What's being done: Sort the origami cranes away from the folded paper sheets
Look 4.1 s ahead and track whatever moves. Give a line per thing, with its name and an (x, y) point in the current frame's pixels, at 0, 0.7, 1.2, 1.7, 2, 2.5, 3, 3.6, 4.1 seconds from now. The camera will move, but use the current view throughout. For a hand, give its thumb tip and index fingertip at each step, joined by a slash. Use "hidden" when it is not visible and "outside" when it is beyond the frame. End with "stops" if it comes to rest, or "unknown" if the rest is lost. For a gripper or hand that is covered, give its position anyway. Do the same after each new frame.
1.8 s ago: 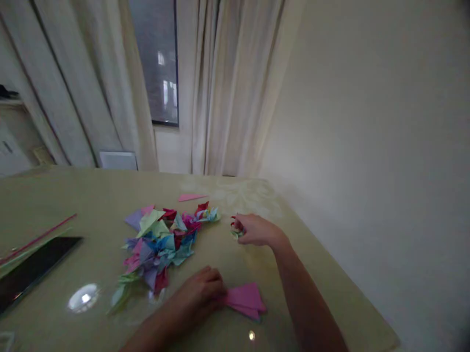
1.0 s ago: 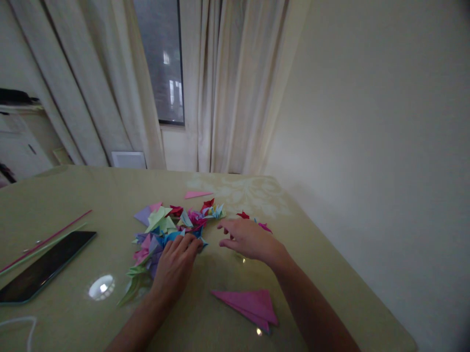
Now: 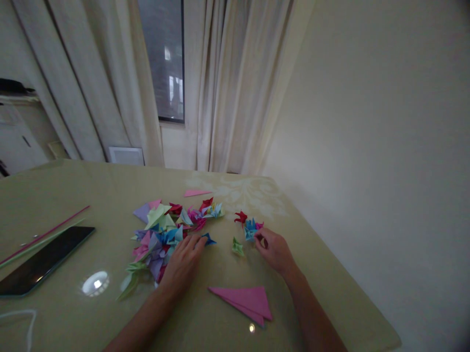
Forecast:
dark blue origami piece: (208, 240) (230, 272) (234, 272) (234, 272) (234, 272) (234, 272) (234, 272) (237, 279) hidden
magenta origami crane: hidden hidden hidden (227, 245) (238, 232) (273, 219) stops
red origami piece: hidden hidden hidden (180, 234) (180, 234) (185, 227) (228, 260) (230, 258) (232, 257)
red and blue folded sheets: hidden hidden hidden hidden hidden hidden hidden (208, 254) (200, 248)
left hand: (194, 250)/(207, 242) (190, 244)/(199, 229) (193, 243)/(203, 230) (216, 265)/(232, 258) (205, 251)/(216, 244) (186, 237)/(190, 236) (203, 254)/(212, 247) (200, 255)/(207, 245) (200, 249)/(196, 247)
right hand: (256, 241)/(254, 242) (227, 262)/(229, 256) (231, 250)/(229, 251) (232, 250)/(227, 245) (246, 237)/(242, 238) (278, 220)/(276, 224) (249, 234)/(245, 230) (227, 271)/(228, 245) (229, 267)/(229, 252)

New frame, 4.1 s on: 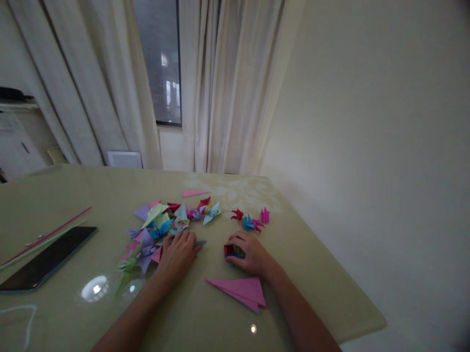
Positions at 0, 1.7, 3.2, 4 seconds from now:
red and blue folded sheets: (198, 243) hidden (243, 304) (237, 305)
right hand: (226, 260)/(225, 246) (229, 249)/(228, 227) (235, 316)/(237, 289) (248, 281)/(247, 259)

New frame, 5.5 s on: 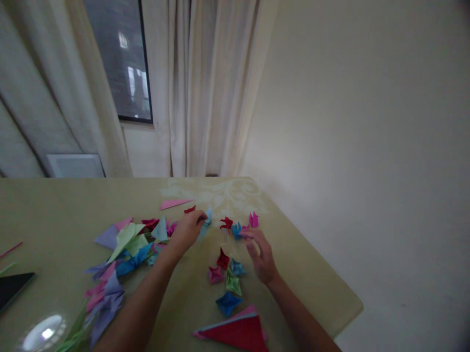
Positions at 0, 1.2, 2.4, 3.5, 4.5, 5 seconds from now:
pale blue origami crane: (206, 223) (213, 244) (205, 243) (218, 244) stops
light green origami piece: hidden (212, 214) (218, 292) stops
lavender origami crane: (181, 230) (181, 230) (181, 230) (206, 228) (219, 232) (219, 232)
magenta origami crane: (172, 229) (172, 229) hidden hidden (206, 215) (206, 209)
left hand: (202, 219)/(206, 220) (210, 221)/(212, 225) (176, 229)/(180, 230) (209, 215)/(209, 214) (211, 208)/(209, 205) (210, 200)/(205, 198)
right hand: (246, 239)/(238, 230) (220, 219)/(220, 223) (212, 247)/(214, 250) (207, 220)/(201, 212) (210, 213)/(208, 202) (211, 212)/(209, 207)

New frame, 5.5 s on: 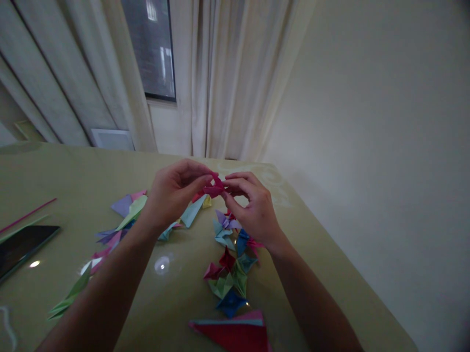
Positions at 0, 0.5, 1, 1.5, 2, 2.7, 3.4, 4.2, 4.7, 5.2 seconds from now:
magenta origami crane: (214, 187) (216, 188) (215, 190) (229, 212) (234, 241) stops
light blue folded sheet: (192, 212) (192, 212) (192, 212) (196, 209) (224, 194) (240, 196) outside outside outside (245, 325)
yellow origami piece: (207, 202) (207, 202) (207, 202) (207, 202) (210, 205) (212, 207) (201, 215) outside (283, 329) (291, 318)
left hand: (216, 178)/(211, 174) (217, 181)/(215, 174) (213, 178)/(213, 179) (191, 213)/(195, 205) (223, 198)/(220, 195) (207, 213)/(214, 207) (214, 217)/(212, 215) outside outside/(229, 340) (219, 317)/(226, 312)
right hand: (224, 192)/(218, 185) (227, 191)/(217, 184) (228, 192)/(216, 184) (237, 206)/(230, 209) (230, 192)/(229, 190) (244, 197)/(242, 198) outside/(244, 348) outside/(250, 330) (292, 340)/(284, 324) (305, 332)/(295, 317)

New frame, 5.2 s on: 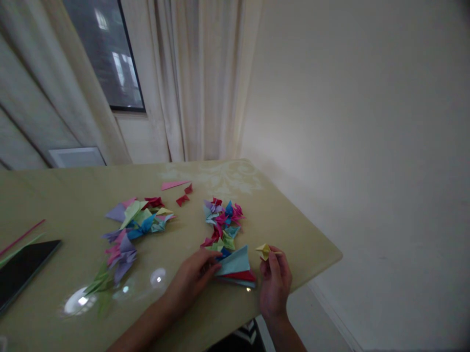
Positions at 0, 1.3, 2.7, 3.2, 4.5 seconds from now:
light blue folded sheet: (235, 262) (236, 271) (228, 271) stops
yellow origami piece: (264, 251) (260, 250) (192, 236) stops
pale blue origami crane: (158, 224) (158, 224) hidden (181, 225) (208, 203)
left hand: (217, 264)/(222, 260) (220, 271)/(227, 267) (164, 231)/(170, 220) (175, 244)/(190, 236) (172, 234)/(173, 236)
right hand: (271, 253)/(267, 251) (267, 251)/(263, 247) (196, 236)/(193, 235) (188, 222)/(187, 218) (211, 205)/(211, 203)

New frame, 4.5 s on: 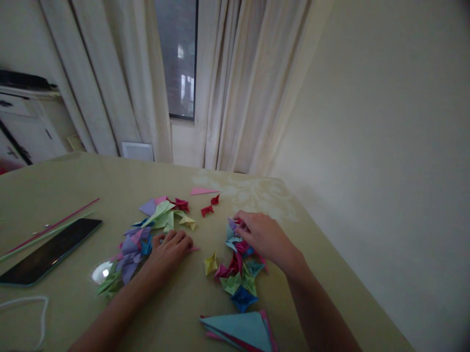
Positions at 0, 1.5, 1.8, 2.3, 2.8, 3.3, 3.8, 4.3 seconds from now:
pale blue origami crane: (234, 225) (253, 226) stops
pink folded sheet: (191, 250) (240, 289) (252, 324) (250, 329) stops
blue origami crane: (167, 244) (167, 244) (167, 244) (167, 244) (191, 249) (210, 254) (252, 212) (267, 226)
left hand: (190, 246)/(189, 248) (213, 291)/(216, 284) (223, 325)/(226, 316) (223, 329)/(214, 322) (158, 243)/(158, 243) (205, 257)/(203, 256) (194, 244)/(197, 229) (193, 244)/(195, 236)
right hand: (237, 229)/(236, 225) (217, 277)/(217, 271) (217, 267)/(219, 257) (218, 265)/(217, 257) (216, 261)/(218, 252) (214, 254)/(212, 250) (256, 208)/(252, 203) (270, 217)/(270, 217)

